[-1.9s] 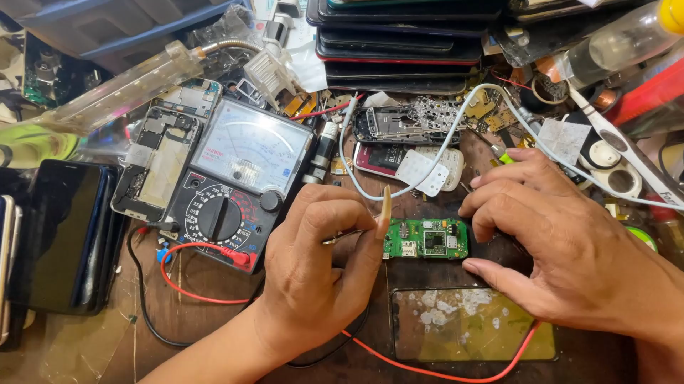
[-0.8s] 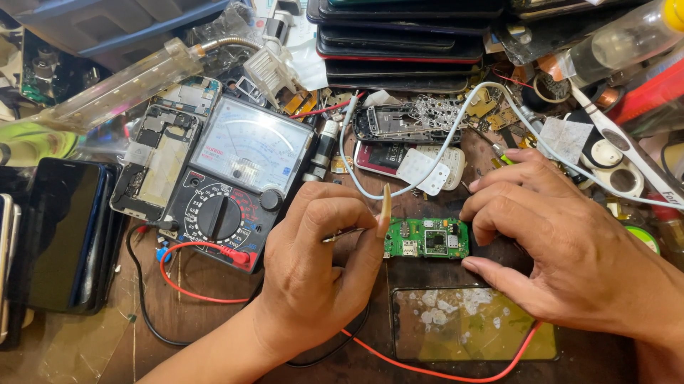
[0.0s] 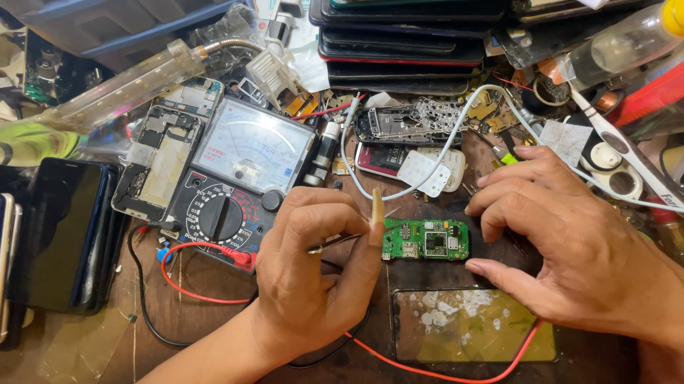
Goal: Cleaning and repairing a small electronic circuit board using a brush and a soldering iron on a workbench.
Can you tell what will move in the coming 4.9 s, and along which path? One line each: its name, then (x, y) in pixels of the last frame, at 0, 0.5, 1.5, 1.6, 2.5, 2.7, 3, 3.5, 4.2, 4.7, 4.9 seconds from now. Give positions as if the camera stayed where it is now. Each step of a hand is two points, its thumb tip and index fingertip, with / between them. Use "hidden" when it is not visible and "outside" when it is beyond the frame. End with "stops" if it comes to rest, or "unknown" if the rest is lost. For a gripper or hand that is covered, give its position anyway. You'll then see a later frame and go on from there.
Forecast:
metal tweezers: (336, 241) (328, 256) (340, 258) (336, 255) (320, 268) (309, 264) (335, 251) (346, 251) (358, 248) (331, 240) (348, 240)
left hand: (373, 224)/(357, 224) (366, 231)/(348, 236) (378, 248)/(369, 242) (375, 244)/(360, 237) (369, 245)/(362, 250) (365, 239)/(349, 246) (351, 241)/(326, 243) (350, 250)/(333, 249) (371, 247)/(353, 252) (345, 241)/(325, 234) (359, 246)/(342, 240)
right hand: (470, 266)/(494, 241) (488, 239)/(538, 235) (599, 352)/(626, 345) (580, 350)/(625, 345) (525, 220)/(562, 223) (525, 220)/(558, 220) (523, 216)/(555, 216) (523, 205)/(554, 216) (543, 195)/(563, 213) (522, 232)/(544, 241) (508, 240)/(529, 249)

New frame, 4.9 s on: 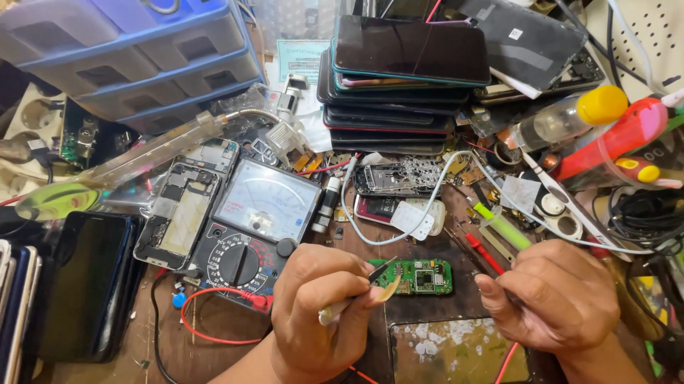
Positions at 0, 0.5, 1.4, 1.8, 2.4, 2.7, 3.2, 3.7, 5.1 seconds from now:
metal tweezers: (363, 284) (374, 301) (377, 299) (366, 298) (372, 319) (358, 337) (482, 376) hidden (545, 226)
left hand: (373, 288)/(359, 284) (383, 311)/(370, 304) (389, 304)/(371, 296) (380, 305)/(359, 299) (393, 311)/(400, 281) (375, 335)/(383, 287) (476, 349)/(467, 322) (486, 310)/(469, 292) (429, 261)/(425, 241)
right hand: (483, 277)/(500, 283) (459, 293)/(482, 297) (475, 316)/(503, 324) (505, 274)/(520, 286) (500, 257)/(516, 247) (503, 267)/(511, 253) (567, 319)/(535, 279) (496, 322)/(481, 299) (572, 247)/(576, 253)

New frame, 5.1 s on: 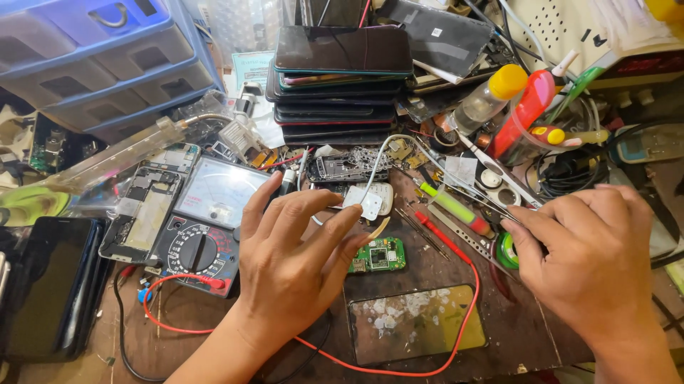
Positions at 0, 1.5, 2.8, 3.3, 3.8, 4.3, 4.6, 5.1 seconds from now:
metal tweezers: (483, 198) (483, 220) stops
yellow bottle cap: (508, 81) (506, 82) (505, 84) (502, 86) (534, 57) (536, 256) (486, 278) (484, 275)
left hand: (361, 227)/(357, 210) (478, 137)/(475, 77) (491, 119)/(482, 55) (483, 115)/(474, 61) (476, 135)/(468, 74) (487, 153)/(476, 89) (387, 199)/(357, 137) (308, 253)/(274, 232)
right hand: (511, 217)/(515, 221) (495, 100)/(514, 61) (507, 93)/(525, 70) (504, 103)/(497, 53) (532, 80)/(524, 44) (542, 278)/(526, 250) (497, 288)/(479, 274) (504, 237)/(510, 213)

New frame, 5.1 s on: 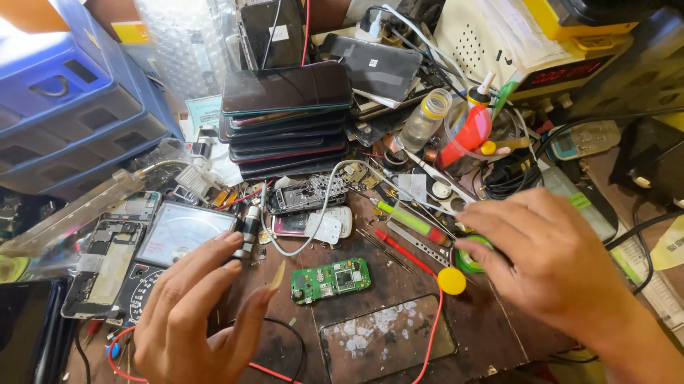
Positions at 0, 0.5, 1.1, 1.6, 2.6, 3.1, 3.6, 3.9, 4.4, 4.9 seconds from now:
white and grey toothbrush: (438, 176) (430, 168) (512, 105) (508, 70) (453, 81) (482, 81) (452, 202) (386, 257) (404, 247) (402, 256)
left hand: (270, 284)/(234, 268) (262, 306)/(230, 293) (282, 311)/(260, 299) (285, 308)/(265, 297) (303, 304)/(289, 296) (319, 307)/(304, 297) (325, 309)/(293, 306) (319, 306)/(290, 306) (319, 303)/(291, 304) (317, 301)/(299, 288)
right hand: (461, 243)/(462, 221) (460, 187)/(453, 177) (537, 124)/(548, 112) (584, 49)/(537, 52) (480, 72)/(484, 98) (551, 52)/(513, 56) (534, 188)/(506, 181) (447, 239)/(421, 241) (472, 234)/(454, 234) (459, 240)/(447, 243)

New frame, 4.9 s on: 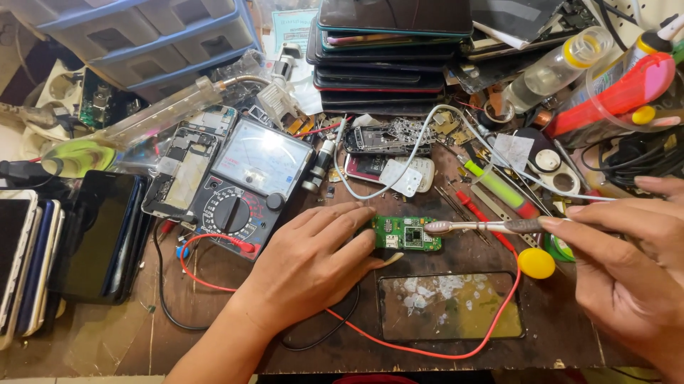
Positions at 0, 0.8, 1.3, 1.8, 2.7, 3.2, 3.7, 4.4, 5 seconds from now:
white and grey toothbrush: (497, 226) (524, 212) (581, 128) (657, 20) hidden hidden (523, 206) (475, 229) (481, 227)
right hand: (564, 222)/(551, 222) (607, 219)/(595, 208) unknown

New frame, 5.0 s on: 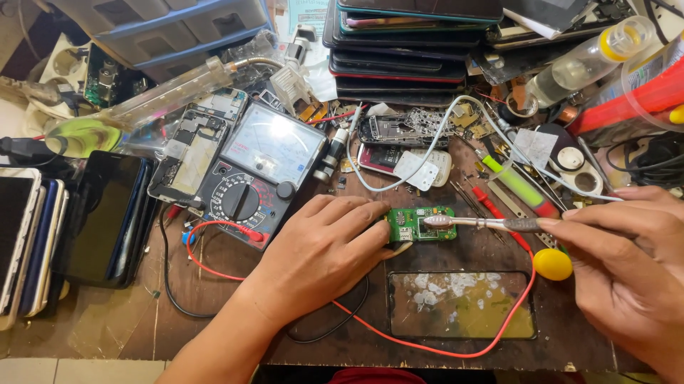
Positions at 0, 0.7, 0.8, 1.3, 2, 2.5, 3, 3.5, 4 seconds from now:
white and grey toothbrush: (497, 224) (509, 233) (509, 233) (489, 232) (495, 227) (514, 222) (494, 228) (486, 224) (488, 231)
right hand: (559, 227)/(545, 223) (562, 245)/(571, 227) (559, 246)/(566, 229) (538, 234)/(530, 226) (542, 230)/(535, 221) (565, 234)/(566, 222) (541, 232)/(539, 225) (530, 230)/(527, 221) (534, 234)/(530, 227)

